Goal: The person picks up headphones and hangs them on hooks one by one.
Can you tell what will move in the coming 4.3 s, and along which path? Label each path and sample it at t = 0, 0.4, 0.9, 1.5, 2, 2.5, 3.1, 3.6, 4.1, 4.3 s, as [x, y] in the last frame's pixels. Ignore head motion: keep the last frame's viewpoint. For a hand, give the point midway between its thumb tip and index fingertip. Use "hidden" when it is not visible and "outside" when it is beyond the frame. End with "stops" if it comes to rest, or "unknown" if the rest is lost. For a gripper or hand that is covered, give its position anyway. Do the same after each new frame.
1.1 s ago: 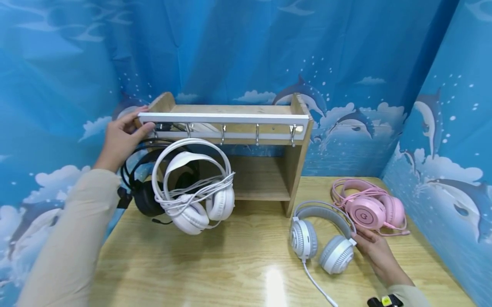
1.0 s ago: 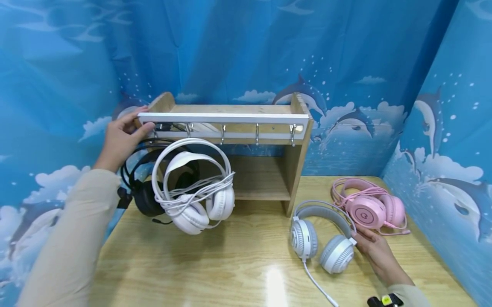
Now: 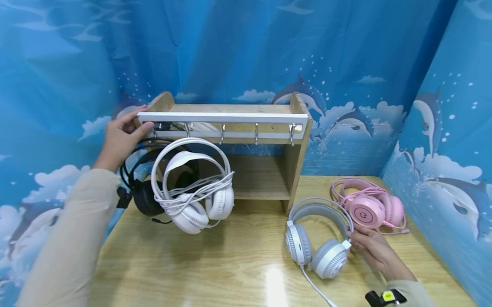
gray and white headphones: [318, 240] [317, 241] [317, 242] [314, 241] [311, 240] [298, 233] [281, 221] [270, 210] [255, 195] [253, 191]
right hand: [349, 230] [349, 230] [347, 230] [347, 226] [343, 223] [328, 216] [313, 204] [307, 192] [293, 177] [290, 174]

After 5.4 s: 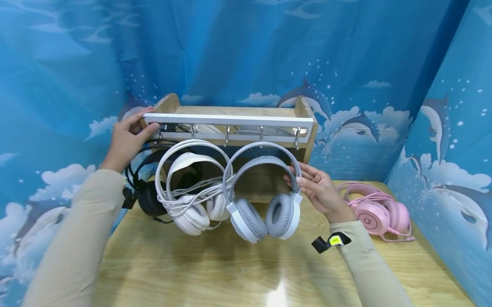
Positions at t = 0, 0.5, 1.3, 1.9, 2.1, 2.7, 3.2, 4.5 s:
right hand: [295, 170] [295, 170] [293, 171] [295, 175] [295, 176] [299, 185] [319, 198] [377, 193]

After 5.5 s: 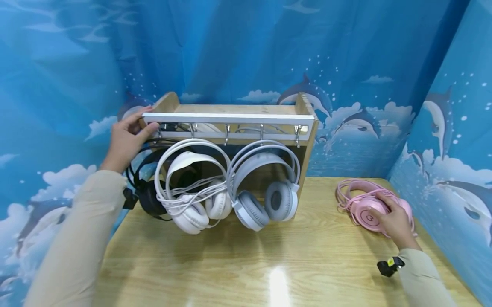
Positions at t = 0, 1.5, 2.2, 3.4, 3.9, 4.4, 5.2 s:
pink headphones: [374, 206] [373, 207] [358, 222] [342, 235] [336, 240] stops
right hand: [373, 199] [376, 203] [360, 221] [356, 232] [337, 242] [332, 247] [361, 230]

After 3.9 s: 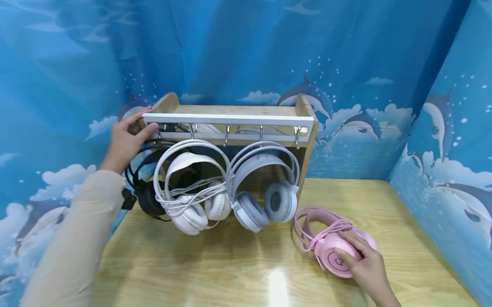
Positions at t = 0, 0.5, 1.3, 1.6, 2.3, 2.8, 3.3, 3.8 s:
right hand: [337, 243] [331, 249] [360, 232] [361, 234] [360, 239] stops

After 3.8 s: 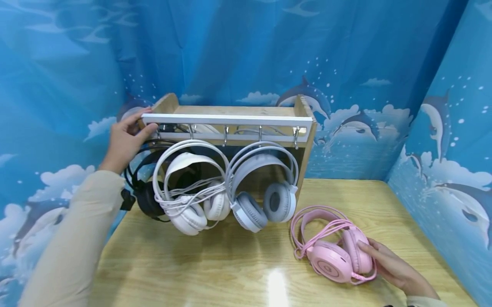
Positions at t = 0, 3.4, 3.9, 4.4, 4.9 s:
pink headphones: [333, 245] hidden hidden [304, 200] [299, 198]

